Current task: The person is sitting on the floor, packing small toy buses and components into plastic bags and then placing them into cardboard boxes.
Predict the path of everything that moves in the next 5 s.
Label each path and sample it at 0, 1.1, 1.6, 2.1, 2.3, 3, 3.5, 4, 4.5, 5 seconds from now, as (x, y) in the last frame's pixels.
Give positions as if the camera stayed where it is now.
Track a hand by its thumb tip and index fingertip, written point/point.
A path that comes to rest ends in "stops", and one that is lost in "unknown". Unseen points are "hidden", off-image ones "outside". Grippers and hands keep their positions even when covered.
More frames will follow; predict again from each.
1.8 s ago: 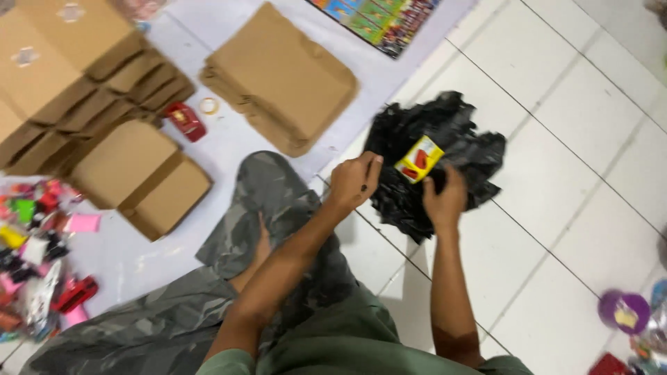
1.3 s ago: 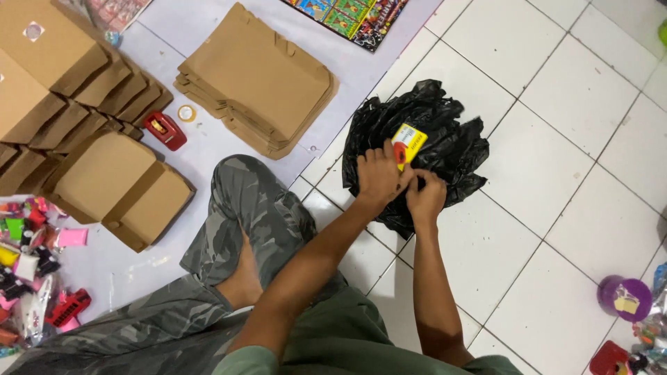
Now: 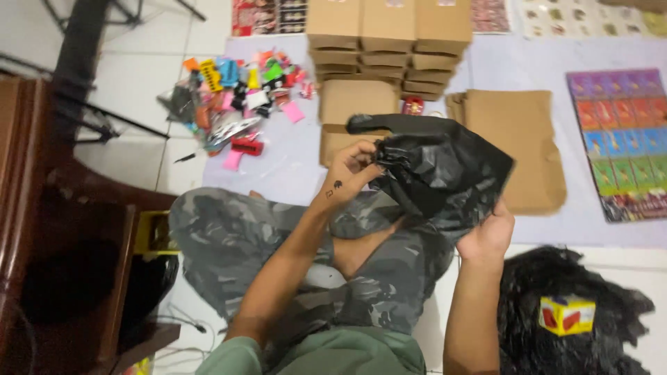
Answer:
black plastic bag: (443, 172) (327, 159) (328, 153) (344, 172) (342, 181) (320, 192) (298, 194) (293, 200) (286, 183) (323, 226)
small white packet: (256, 99) (256, 99) hidden hidden hidden (349, 158) (340, 163) (342, 169) (349, 168) (395, 218)
left hand: (385, 166)/(379, 152) (277, 164)/(274, 170) (246, 81)/(253, 76) (261, 101)/(260, 89) (257, 89)/(251, 80) (324, 145)/(329, 132) (308, 140)/(316, 142) (301, 138)/(310, 138) (279, 131)/(283, 117) (314, 140)/(302, 142)
right hand: (493, 189)/(476, 172) (370, 144)/(366, 143) (358, 157)/(362, 134) (379, 167)/(377, 154) (373, 176)/(372, 153) (333, 155)/(329, 160) (314, 154)/(310, 154) (308, 164)/(314, 156) (313, 151)/(309, 167) (375, 210)/(358, 188)

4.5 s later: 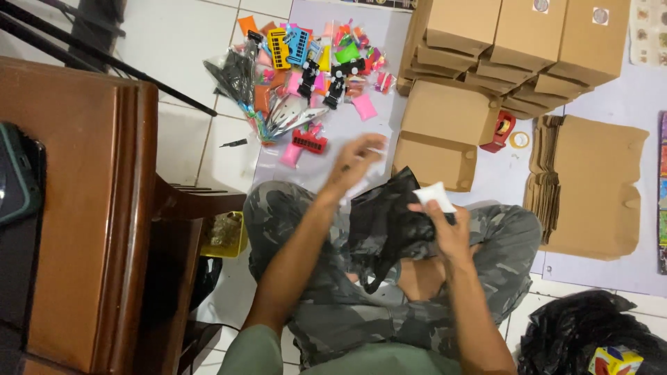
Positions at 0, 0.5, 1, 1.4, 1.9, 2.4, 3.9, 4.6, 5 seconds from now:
black plastic bag: (388, 224) (434, 286) (444, 289) (436, 282) (448, 286) (446, 287) (429, 281) (440, 294) (448, 301)
small white packet: (435, 198) (501, 278) (469, 278) (459, 261) (471, 254) (469, 254) hidden hidden (327, 129)
small orange packet: (262, 98) (262, 98) (262, 98) (262, 98) (252, 92) (242, 85) (334, 125) (339, 151) (455, 238)
open cardboard box: (442, 135) (440, 139) (429, 143) stops
left hand: (381, 157)/(386, 140) (400, 160)/(377, 153) (352, 157)/(351, 139) (327, 142)/(323, 135) (267, 105)/(263, 101) (237, 87)/(249, 92) (341, 125)/(343, 129) (345, 145)/(350, 144) (464, 231)/(461, 222)
right hand: (429, 195)/(417, 210) (508, 286)/(482, 251) (472, 279)/(458, 276) (461, 258)/(455, 255) (477, 253)/(466, 241) (464, 259)/(463, 244) (420, 236)/(412, 221) (446, 255)/(436, 238) (447, 248)/(448, 232)

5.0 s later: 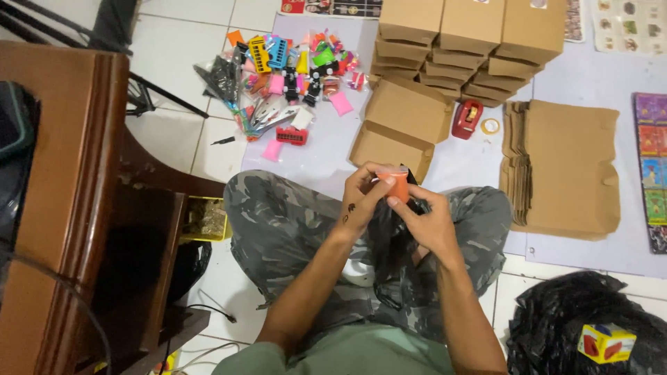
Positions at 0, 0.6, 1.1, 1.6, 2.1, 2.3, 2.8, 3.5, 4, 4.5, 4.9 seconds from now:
black plastic bag: (392, 245) (413, 250) (425, 251) (439, 269) (474, 339) (474, 368) outside outside outside outside outside
small orange packet: (395, 186) (431, 191) (450, 193) (466, 200) (523, 272) (533, 305) (505, 358) (425, 339) (404, 294) (346, 292) (346, 281)
left hand: (398, 175)/(398, 171) (421, 173)/(420, 187) (434, 176)/(439, 178) (462, 192)/(467, 185) (531, 278)/(531, 285) (542, 328)/(518, 337) outside (467, 362)/(514, 345) (385, 273)/(431, 287) (329, 244)/(356, 295) (291, 250)/(349, 267)
right hand: (388, 195)/(390, 183) (422, 191)/(420, 183) (432, 193)/(434, 184) (458, 194)/(455, 216) (514, 271)/(502, 277) (539, 317)/(515, 298) (523, 363)/(484, 346) outside/(417, 333) outside/(487, 306) (396, 374)/(379, 335) (346, 300)/(368, 272)

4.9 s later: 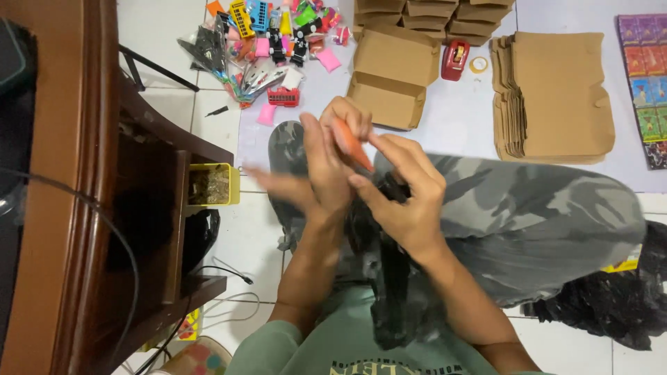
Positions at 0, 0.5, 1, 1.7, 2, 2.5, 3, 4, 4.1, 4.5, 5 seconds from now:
black plastic bag: (391, 266) (406, 218) (433, 173) (441, 145) (424, 162) (427, 149) (425, 150) (452, 148) (446, 152) (433, 154) (438, 152)
small orange packet: (352, 144) (376, 113) (410, 77) (429, 43) (405, 52) (403, 43) (397, 58) (419, 69) (424, 67) (432, 67) (434, 46)
left hand: (297, 116)/(353, 135) (361, 99)/(378, 104) (402, 61)/(414, 59) (428, 33)/(428, 29) (393, 33)/(406, 46) (394, 37)/(402, 29) (398, 42)/(376, 20) (408, 53)/(414, 48) (412, 45)/(420, 41) (424, 42)/(428, 40) (419, 30)/(424, 26)
right hand: (354, 172)/(372, 139) (372, 119)/(372, 118) (414, 73)/(403, 74) (430, 40)/(423, 43) (393, 62)/(398, 50) (404, 39)/(404, 24) (406, 70)/(407, 71) (425, 56)/(424, 54) (432, 50)/(430, 55) (451, 34)/(434, 54) (425, 39)/(418, 50)

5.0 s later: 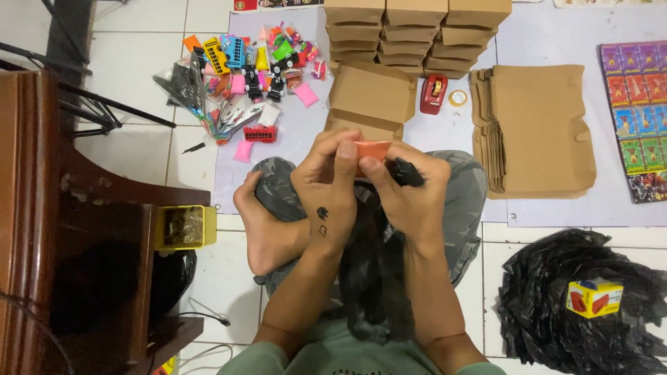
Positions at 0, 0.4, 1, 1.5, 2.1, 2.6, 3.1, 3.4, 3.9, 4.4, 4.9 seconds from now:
black plastic bag: (375, 266) (373, 257) (375, 262) (373, 268) (372, 271) (377, 263) (376, 263) (376, 263) (376, 266) (373, 268) (388, 258)
small orange packet: (371, 153) (363, 150) (393, 146) (398, 152) (394, 158) (397, 146) (386, 151) (387, 152) (390, 151) (384, 159) (385, 170)
left hand: (352, 142)/(362, 131) (347, 137)/(364, 144) (387, 151)/(383, 134) (393, 156)/(388, 143) (383, 145)/(398, 139) (392, 144)/(396, 143) (375, 158)/(390, 133) (383, 142)/(394, 141) (389, 151)/(405, 134) (372, 153)/(389, 132) (396, 170)/(393, 158)
right hand: (360, 149)/(357, 152) (360, 132)/(363, 171) (396, 142)/(404, 125) (413, 147)/(401, 153) (415, 156)/(396, 173) (412, 138)/(400, 180) (426, 124)/(384, 148) (423, 125)/(395, 165) (415, 140)/(388, 176) (400, 149)/(374, 149) (401, 162)/(393, 162)

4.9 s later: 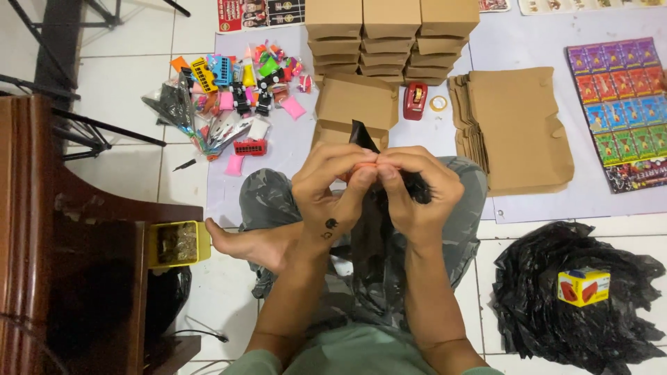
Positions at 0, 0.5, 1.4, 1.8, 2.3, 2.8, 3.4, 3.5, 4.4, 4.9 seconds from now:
black plastic bag: (377, 250) (383, 261) (377, 258) (383, 265) (391, 270) (400, 297) (426, 309) (422, 302) (422, 276) (396, 246)
small orange packet: (369, 167) (379, 184) (400, 180) (414, 186) (422, 192) (418, 210) (450, 222) (447, 213) (453, 189) (418, 156)
left hand: (378, 166)/(375, 155) (394, 201)/(377, 153) (366, 192)/(372, 192) (383, 203)/(381, 209) (382, 203)/(386, 207) (385, 214)/(389, 216) (409, 220)/(417, 220) (405, 213)/(410, 206) (413, 202)/(418, 200) (388, 170)/(390, 169)
right hand: (382, 158)/(376, 160) (407, 179)/(407, 175) (425, 177)/(408, 163) (394, 195)/(396, 184) (413, 189)/(402, 198) (406, 208)/(406, 190) (436, 217)/(439, 200) (438, 208)/(440, 194) (443, 188)/(438, 182) (404, 160)/(400, 158)

